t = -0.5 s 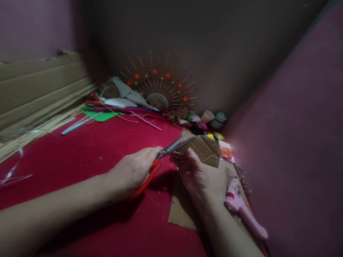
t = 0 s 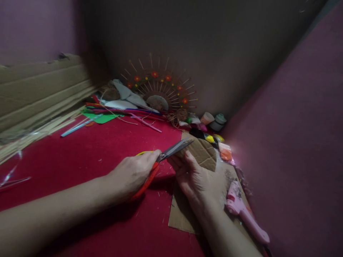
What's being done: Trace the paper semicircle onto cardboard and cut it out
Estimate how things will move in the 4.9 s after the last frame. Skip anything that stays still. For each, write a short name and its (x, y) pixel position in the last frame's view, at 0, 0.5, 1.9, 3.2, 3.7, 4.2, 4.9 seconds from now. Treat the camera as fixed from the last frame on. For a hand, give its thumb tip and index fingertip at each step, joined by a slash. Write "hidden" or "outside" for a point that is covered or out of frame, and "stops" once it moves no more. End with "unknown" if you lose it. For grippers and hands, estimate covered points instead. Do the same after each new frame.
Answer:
red and yellow handled scissors: (157, 160) (156, 161) hidden hidden hidden (152, 146) (148, 149)
cardboard semicircle: (196, 153) (195, 153) (195, 154) (194, 156) (193, 154) (191, 155) (185, 158)
right hand: (185, 152)/(182, 148) (183, 152)/(180, 150) (184, 150)/(183, 150) (186, 149)/(184, 149) (186, 149)/(183, 150) (182, 154)/(181, 156) (170, 163)/(166, 167)

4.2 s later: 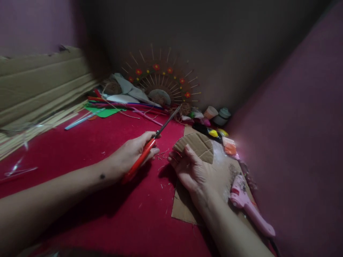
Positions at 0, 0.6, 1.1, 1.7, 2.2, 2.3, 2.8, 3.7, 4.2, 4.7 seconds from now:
red and yellow handled scissors: (154, 138) (150, 141) (152, 142) (147, 133) (151, 138) (151, 137) (151, 138) (158, 151) stops
cardboard semicircle: (194, 147) (188, 150) (184, 174) (167, 171) (175, 153) (176, 154) (189, 146) (202, 142) (199, 142) (198, 142)
left hand: (160, 150)/(158, 143) (163, 145)/(158, 160) (162, 156)/(166, 148) (160, 144)/(159, 134) (162, 158)/(164, 142) (161, 157)/(164, 140) (162, 153)/(161, 142) (156, 157)/(163, 146) (155, 161)/(161, 147) (150, 164)/(157, 154)
right hand: (185, 146)/(184, 149) (172, 154)/(168, 158) (173, 158)/(160, 151) (168, 160)/(165, 152) (176, 150)/(175, 140) (169, 159)/(161, 156) (180, 147)/(175, 143) (198, 138)/(192, 133) (195, 138)/(189, 134) (194, 138)/(189, 137)

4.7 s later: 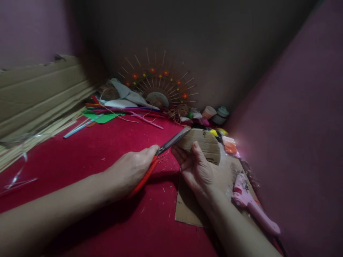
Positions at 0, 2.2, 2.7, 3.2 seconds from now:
red and yellow handled scissors: (157, 155) (157, 153) (157, 153) (153, 143)
cardboard semicircle: (198, 143) (192, 146) (191, 146) (190, 150)
left hand: (151, 167)/(158, 157) (156, 161)/(161, 154) (152, 169)/(156, 157) (157, 156)/(159, 145)
right hand: (194, 140)/(189, 139) (183, 147)/(182, 136) (183, 147)/(180, 142) (186, 150)/(185, 142)

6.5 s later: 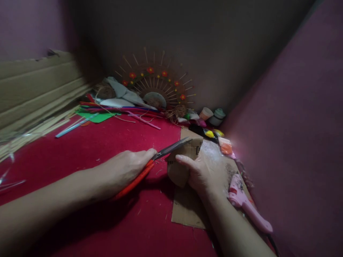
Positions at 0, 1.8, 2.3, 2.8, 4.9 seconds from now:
cardboard semicircle: (183, 159) (179, 164) (179, 164) (177, 167) (176, 171)
left hand: (150, 170)/(152, 165) (146, 174)/(150, 165) (153, 157)/(155, 156) (152, 164)/(155, 163) (148, 165)/(148, 168)
right hand: (177, 156)/(180, 143) (176, 154)/(175, 145) (177, 155)/(177, 146) (173, 158)/(172, 150) (169, 162)/(170, 157)

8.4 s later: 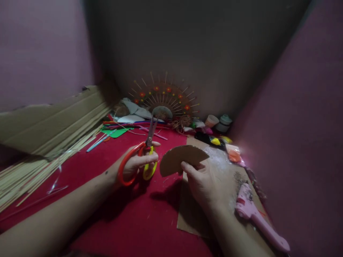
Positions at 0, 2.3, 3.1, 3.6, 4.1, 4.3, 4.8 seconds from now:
red and yellow handled scissors: (146, 146) (151, 152) (157, 156) (161, 165) (160, 165) (160, 165) (157, 162)
cardboard semicircle: (183, 158) (169, 170) (193, 156) stops
left hand: (160, 157)/(158, 144) (162, 159)/(162, 151) (157, 163)/(164, 151) (158, 172)/(166, 159) (153, 174)/(160, 166) (154, 172)/(158, 169) (155, 173)/(156, 165)
right hand: (180, 161)/(181, 159) (171, 175)/(165, 160) (185, 157)/(184, 157) (190, 154)/(188, 154) stops

